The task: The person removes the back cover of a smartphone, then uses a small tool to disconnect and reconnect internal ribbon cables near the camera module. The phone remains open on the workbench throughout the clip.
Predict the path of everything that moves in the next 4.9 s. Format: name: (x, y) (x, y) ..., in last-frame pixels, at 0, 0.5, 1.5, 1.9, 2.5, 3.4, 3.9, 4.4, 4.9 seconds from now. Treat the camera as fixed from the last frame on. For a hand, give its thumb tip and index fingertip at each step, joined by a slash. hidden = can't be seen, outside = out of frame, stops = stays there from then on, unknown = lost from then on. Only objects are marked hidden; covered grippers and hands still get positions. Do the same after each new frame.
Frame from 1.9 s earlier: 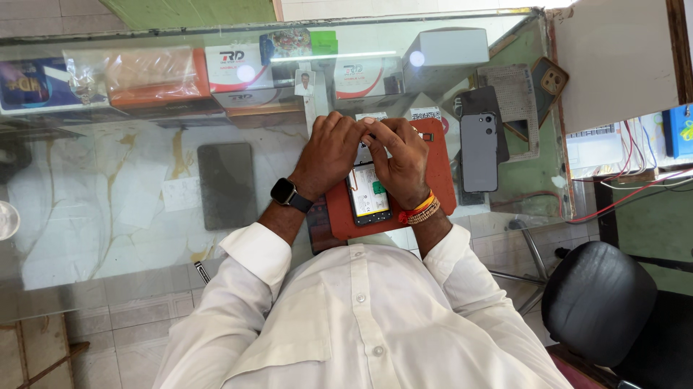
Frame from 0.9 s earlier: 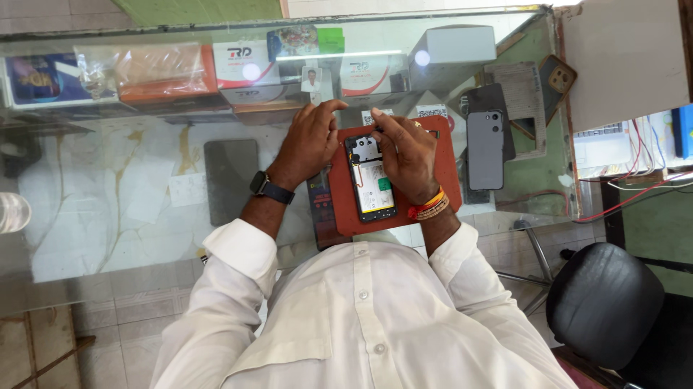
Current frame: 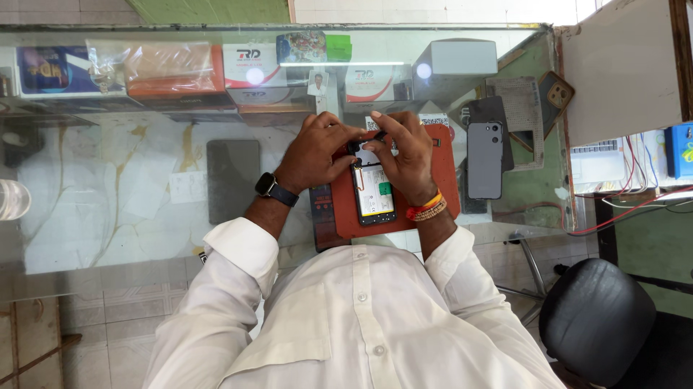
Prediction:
small dark precision screwdriver: (370, 135) (379, 134) (380, 128) (378, 125) (380, 128) (389, 124) (406, 131) (411, 141) (393, 141)
left hand: (352, 160)/(363, 133) (358, 160)/(362, 153) (363, 172)/(365, 154) (363, 173)/(366, 155) (363, 173)/(366, 155) (361, 162)/(365, 140) (374, 147)/(373, 141) (380, 130)/(373, 127) (338, 158)/(337, 152)
right hand: (373, 138)/(376, 111) (372, 138)/(375, 112) (382, 133)/(366, 108) (377, 132)/(372, 99) (379, 130)/(370, 102) (382, 132)/(393, 99) (400, 137)/(425, 107) (403, 147)/(428, 118) (389, 145)/(402, 121)

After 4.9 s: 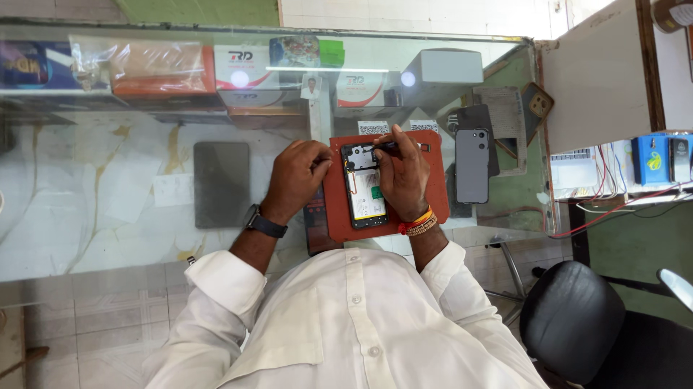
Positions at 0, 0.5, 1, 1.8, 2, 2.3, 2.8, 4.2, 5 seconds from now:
left hand: (329, 162)/(328, 156) (335, 153)/(337, 136) (342, 158)/(343, 145) (344, 172)/(351, 163) (346, 171)/(346, 166) (348, 172)/(346, 167) (349, 173)/(348, 166) (359, 172)/(360, 172) (348, 166)/(346, 160)
right hand: (380, 149)/(394, 126) (366, 151)/(377, 128) (372, 146)/(371, 121) (375, 143)/(375, 113) (377, 141)/(370, 114) (373, 145)/(367, 121) (368, 148)/(365, 122) (369, 150)/(372, 122) (369, 147)/(371, 121)

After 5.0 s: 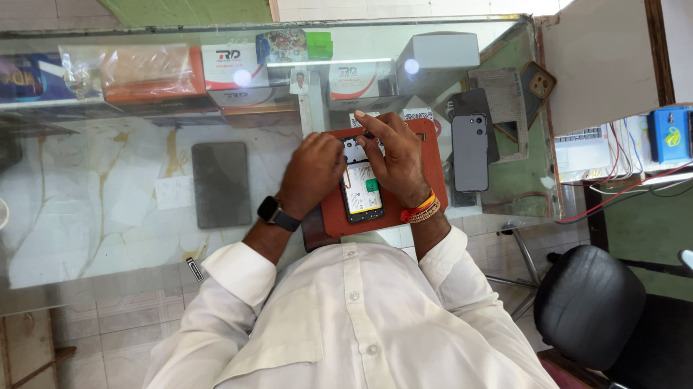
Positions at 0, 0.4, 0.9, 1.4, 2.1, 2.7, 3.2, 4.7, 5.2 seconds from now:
left hand: (341, 159)/(337, 153) (329, 151)/(329, 143) (373, 160)/(370, 157) (374, 165)/(372, 153) (360, 165)/(361, 159) (325, 149)/(319, 150) (321, 157)/(327, 145) (346, 191)/(339, 173) (345, 187)/(339, 170)

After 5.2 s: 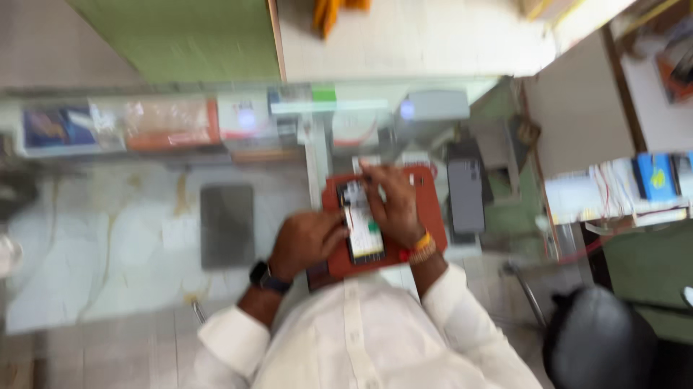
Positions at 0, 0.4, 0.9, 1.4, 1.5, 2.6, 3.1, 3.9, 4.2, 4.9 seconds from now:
small dark precision screwdriver: hidden (365, 177) (372, 176) (380, 175) (385, 176) (380, 183) (381, 176) (386, 175) (382, 177) hidden
left hand: (350, 232)/(344, 215) (347, 231)/(342, 217) (351, 223)/(345, 210) (358, 196)/(355, 187) (359, 194)/(357, 187) (336, 190)/(333, 189) (333, 197)/(331, 192) (345, 212)/(338, 179) (345, 212)/(338, 181) (334, 208)/(329, 180)
right hand: (364, 178)/(364, 157) (364, 184)/(361, 157) (365, 183)/(370, 153) (377, 182)/(388, 153) (381, 183)/(397, 153) (373, 188)/(384, 164) (377, 181)/(382, 157) (384, 181)/(382, 155) (382, 179)/(377, 158) (363, 187)/(362, 161)

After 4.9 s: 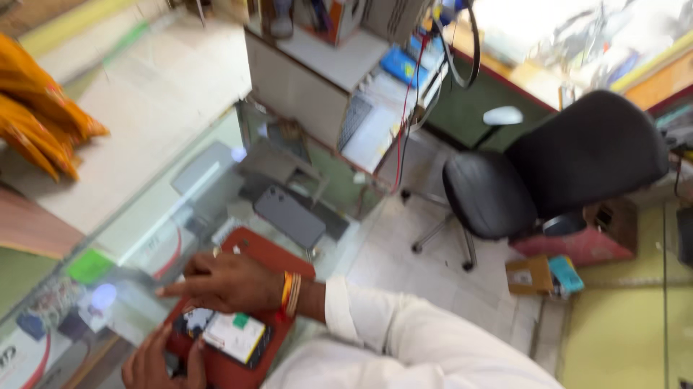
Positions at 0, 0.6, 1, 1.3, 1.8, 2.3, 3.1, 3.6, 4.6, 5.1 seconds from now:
small dark precision screwdriver: hidden hidden hidden hidden hidden hidden (189, 288) (197, 287) (182, 315) (184, 307)
left hand: (200, 334)/(168, 322) (207, 339)/(179, 322) (207, 339)/(180, 323) (210, 337)/(182, 322) (212, 338)/(183, 322) (212, 337)/(183, 321) (222, 336)/(193, 317) (228, 337)/(199, 317) (188, 337)/(181, 339) (189, 338)/(183, 340)
right hand: (191, 306)/(159, 295) (194, 294)/(156, 288) (194, 294)/(157, 287) (194, 294)/(159, 290) (192, 294)/(158, 282) (192, 293)/(162, 280) (198, 287)/(164, 277) (200, 288)/(170, 274) (192, 313)/(160, 297) (194, 306)/(167, 284)

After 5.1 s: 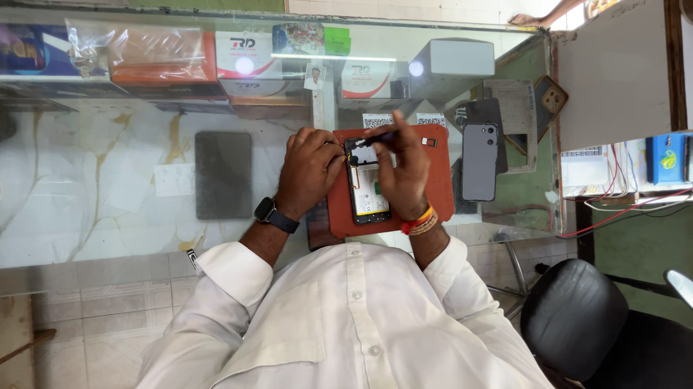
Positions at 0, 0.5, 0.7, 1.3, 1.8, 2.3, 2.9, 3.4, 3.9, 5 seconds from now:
small dark precision screwdriver: (378, 138) (404, 129) (404, 129) (392, 128) hidden hidden hidden hidden (393, 128) (390, 130)
left hand: (342, 158)/(339, 155) (338, 156)/(341, 139) (345, 164)/(346, 136) (354, 179)/(357, 144) (351, 182)/(355, 155) (349, 181)/(352, 154) (355, 178)/(356, 147) (360, 183)/(356, 154) (362, 182)/(354, 149) (340, 167)/(343, 136)
right hand: (378, 144)/(394, 112) (402, 135)/(418, 105) (400, 133)/(415, 104) (391, 131)/(390, 104) (382, 138)/(384, 106) (388, 137)/(389, 106) (383, 133)/(388, 103) (392, 135)/(387, 109) (396, 133)/(393, 99) (387, 132)/(391, 104)

